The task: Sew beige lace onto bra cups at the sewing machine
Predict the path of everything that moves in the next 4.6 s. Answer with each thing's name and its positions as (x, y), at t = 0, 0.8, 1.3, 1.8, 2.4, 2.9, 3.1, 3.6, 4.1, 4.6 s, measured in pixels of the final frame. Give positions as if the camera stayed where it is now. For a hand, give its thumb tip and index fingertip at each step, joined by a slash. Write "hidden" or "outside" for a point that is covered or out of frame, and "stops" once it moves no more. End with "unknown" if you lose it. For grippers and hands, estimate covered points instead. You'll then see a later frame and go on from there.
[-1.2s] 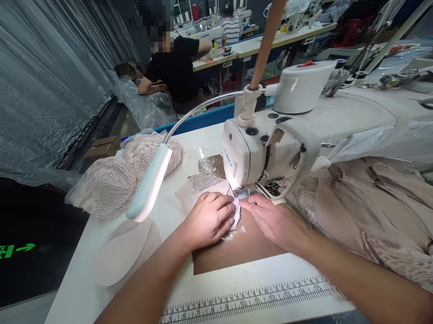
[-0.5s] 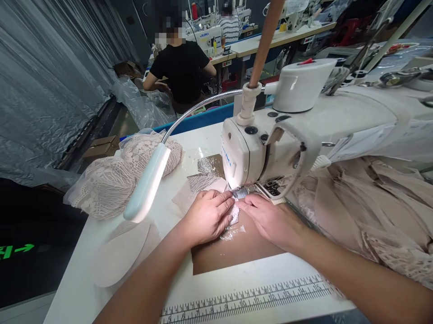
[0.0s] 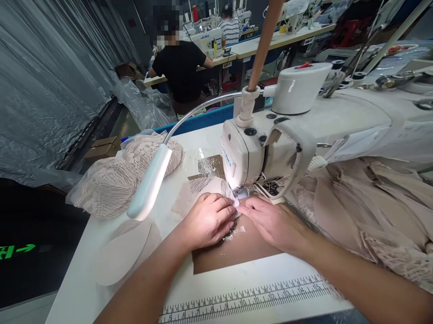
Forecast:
beige lace bra cup: (201, 193) (199, 193) (195, 186) (186, 188) (182, 190) stops
beige lace bra cup: (127, 253) (127, 253) (127, 253) (127, 253) (122, 300) (237, 248) (231, 240) (238, 245) (233, 244) (226, 237)
left hand: (234, 221)/(237, 211) (229, 211)/(235, 202) (219, 199)/(223, 189) (203, 193)/(206, 183) (110, 281)/(104, 288) (224, 229)/(228, 203) (219, 210)/(221, 198) (232, 214)/(235, 211) (234, 221)/(235, 201) (232, 214)/(234, 206)
right hand: (253, 213)/(237, 209) (252, 208)/(236, 201) (253, 210)/(237, 204) (249, 211)/(235, 206) (250, 211)/(237, 205) (252, 232)/(252, 238) (249, 231)/(255, 238) (250, 217)/(242, 216) (248, 215)/(240, 207) (249, 210)/(241, 201)

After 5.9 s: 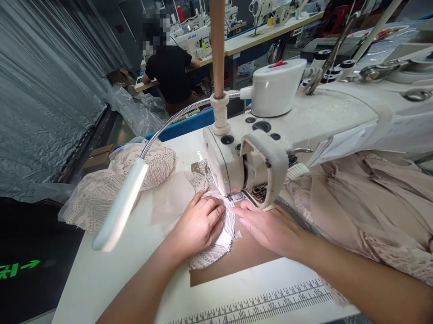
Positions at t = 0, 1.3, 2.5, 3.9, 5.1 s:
beige lace bra cup: (214, 236) (210, 227) (213, 227) (212, 232) (210, 222)
left hand: (222, 220)/(229, 210) (214, 220)/(213, 211) (217, 222)/(217, 217) (226, 222)/(235, 211) (222, 215)/(230, 204)
right hand: (246, 216)/(235, 216) (240, 233)/(235, 230) (243, 219)/(237, 219) (248, 216)/(235, 212) (246, 213)/(234, 212)

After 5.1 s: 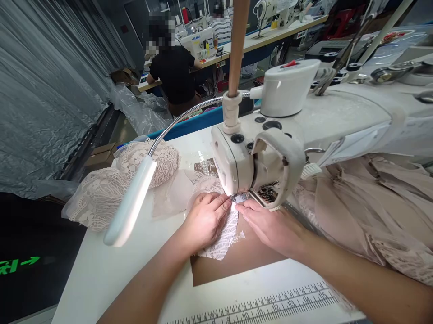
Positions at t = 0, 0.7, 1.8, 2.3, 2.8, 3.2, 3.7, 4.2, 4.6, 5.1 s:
beige lace bra cup: (213, 222) (211, 216) (210, 212) (210, 209) (210, 204) (209, 200) (205, 193) (201, 190) (220, 218) (220, 221)
left hand: (226, 215)/(233, 204) (229, 223)/(237, 211) (233, 233)/(235, 211) (232, 230)/(236, 217) (230, 220)/(236, 209) (229, 218)/(235, 208) (222, 211)/(233, 203) (221, 210)/(226, 199) (229, 225)/(228, 218) (236, 222)/(239, 211)
right hand: (249, 213)/(237, 212) (250, 219)/(238, 218) (253, 223)/(244, 226) (255, 233)/(240, 232) (258, 233)/(246, 236) (255, 224)/(243, 224) (254, 214)/(235, 205) (253, 213)/(238, 209) (250, 217)/(237, 216) (252, 218)/(241, 219)

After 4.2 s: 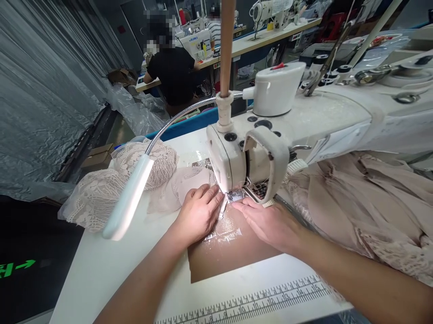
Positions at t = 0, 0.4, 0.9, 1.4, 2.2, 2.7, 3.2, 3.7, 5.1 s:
beige lace bra cup: (198, 189) (217, 215) (217, 218) (217, 219) (213, 212) (215, 218) (219, 219) (218, 215) (202, 193)
left hand: (219, 208)/(223, 197) (225, 222)/(225, 216) (233, 219)/(236, 209) (224, 242)/(234, 219) (220, 207)/(206, 220) (220, 219)/(216, 226) (230, 227)/(234, 210) (230, 226)/(234, 206) (213, 209)/(221, 195)
right hand: (249, 210)/(234, 207) (246, 214)/(234, 213) (248, 215)/(238, 216) (247, 214)/(233, 212) (236, 209)/(239, 217) (239, 220)/(242, 228) (245, 228)/(243, 232) (245, 223)/(243, 227) (242, 217)/(235, 214)

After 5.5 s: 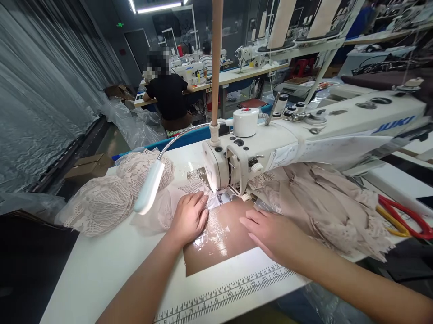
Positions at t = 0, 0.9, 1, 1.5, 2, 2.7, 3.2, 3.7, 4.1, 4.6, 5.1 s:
beige lace bra cup: (196, 198) (212, 241) (215, 245) (210, 249) (211, 266) (212, 272) (212, 272) (213, 277) (215, 278) (221, 262) (224, 278)
black metal thread snips: (263, 206) (263, 206) (267, 211) (245, 216) (235, 226) (225, 232) (222, 230) (219, 232) (220, 234) (230, 230) (237, 251)
left hand: (206, 210)/(209, 197) (221, 264)/(234, 264) (228, 278)/(241, 273) (200, 224)/(197, 204) (214, 233)/(213, 234) (217, 236)/(223, 235) (215, 237)/(222, 239) (219, 241)/(215, 250) (216, 244)/(216, 245) (193, 270)/(194, 266) (215, 252)/(216, 243)
right hand: (258, 230)/(246, 226) (289, 217)/(283, 216) (287, 216)/(283, 216) (264, 218)/(250, 216) (244, 223)/(230, 216) (225, 234)/(221, 231) (223, 233)/(222, 233) (218, 236)/(217, 235) (218, 235)/(219, 232) (230, 233)/(238, 236) (237, 253)/(245, 257)

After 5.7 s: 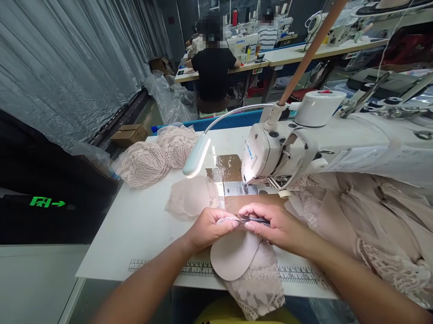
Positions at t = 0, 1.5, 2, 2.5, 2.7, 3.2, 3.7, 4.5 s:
beige lace bra cup: (192, 197) (213, 230) (211, 239) (214, 239) (214, 240) (216, 243) (209, 232) (213, 233)
beige lace bra cup: (241, 255) (273, 257) (275, 261) stops
black metal thread snips: (253, 220) (267, 219) (240, 203) (243, 206) (241, 207) (244, 207) (236, 206) (238, 208)
left hand: (239, 222)/(243, 226) (215, 199)/(214, 203) (229, 208)/(227, 207) (231, 208)/(230, 211) (233, 210)/(228, 213) (223, 222)/(223, 218) (218, 206)/(217, 206) (229, 209)/(232, 210)
right hand: (247, 222)/(240, 219) (260, 219)/(256, 220) (231, 203)/(234, 211) (237, 208)/(232, 205) (234, 208)/(230, 207) (233, 207)/(236, 209) (228, 210)/(230, 212) (234, 209)/(229, 206)

